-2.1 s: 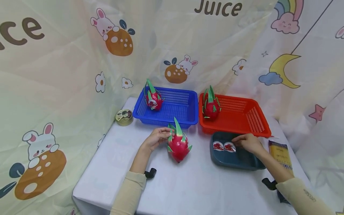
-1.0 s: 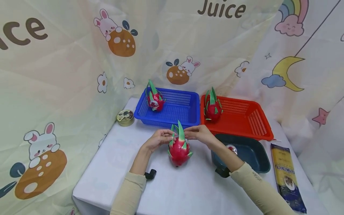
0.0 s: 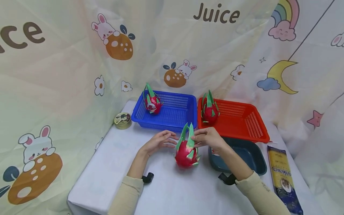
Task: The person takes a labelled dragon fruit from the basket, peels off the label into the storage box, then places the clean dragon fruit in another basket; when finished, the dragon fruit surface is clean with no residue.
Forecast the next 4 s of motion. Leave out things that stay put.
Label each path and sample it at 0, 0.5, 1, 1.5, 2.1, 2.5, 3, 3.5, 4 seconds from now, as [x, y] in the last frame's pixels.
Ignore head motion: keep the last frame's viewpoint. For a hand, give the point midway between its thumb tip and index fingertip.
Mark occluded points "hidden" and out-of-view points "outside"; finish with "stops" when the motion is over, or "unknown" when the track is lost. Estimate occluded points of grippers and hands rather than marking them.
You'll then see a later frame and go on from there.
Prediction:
red dragon fruit with green leaves: [186, 153] [207, 134] [221, 117] [231, 117] [230, 115] [230, 115] [230, 115] [227, 114] [227, 114]
left hand: [174, 136] [180, 132] [192, 127] [195, 129] [196, 130] [195, 130] [193, 129] [177, 128] [161, 127]
right hand: [193, 137] [218, 117] [234, 102] [240, 100] [239, 101] [238, 103] [237, 101] [230, 92] [194, 89]

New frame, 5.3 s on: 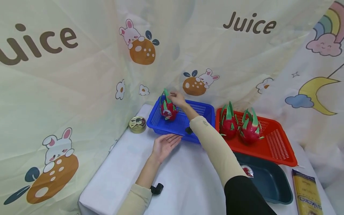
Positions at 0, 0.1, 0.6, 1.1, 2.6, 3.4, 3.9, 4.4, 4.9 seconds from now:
red dragon fruit with green leaves: [169, 110] [168, 111] [172, 115] [174, 113] [198, 161] [199, 164] [199, 164] [197, 166] [194, 166]
round red and white label: [167, 113] [167, 114] [168, 120] [169, 116] [197, 166] [199, 168] [199, 168] [200, 170] [197, 170]
left hand: [173, 134] [173, 134] [173, 134] [174, 133] [177, 137] [188, 142] [191, 141] [192, 144] [191, 147]
right hand: [170, 94] [169, 95] [170, 100] [176, 94] [207, 140] [213, 146] [208, 162] [208, 164] [204, 166]

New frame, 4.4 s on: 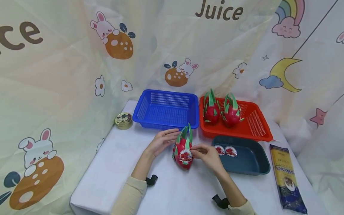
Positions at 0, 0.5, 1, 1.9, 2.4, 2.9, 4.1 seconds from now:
round red and white label: [185, 157] [183, 157] [182, 157] [182, 156] [181, 155] [182, 155] [216, 140]
right hand: [193, 150] [189, 152] [188, 153] [189, 152] [188, 152] [191, 154] [222, 137]

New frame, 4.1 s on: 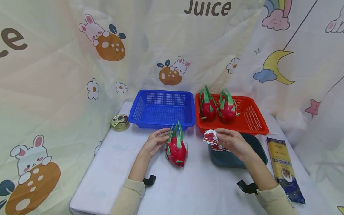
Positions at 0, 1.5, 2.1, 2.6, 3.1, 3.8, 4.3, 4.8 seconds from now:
round red and white label: [211, 137] [226, 156] stops
right hand: [217, 133] [232, 151] [237, 153] [239, 153] [237, 146] [202, 126] [186, 127] [182, 134]

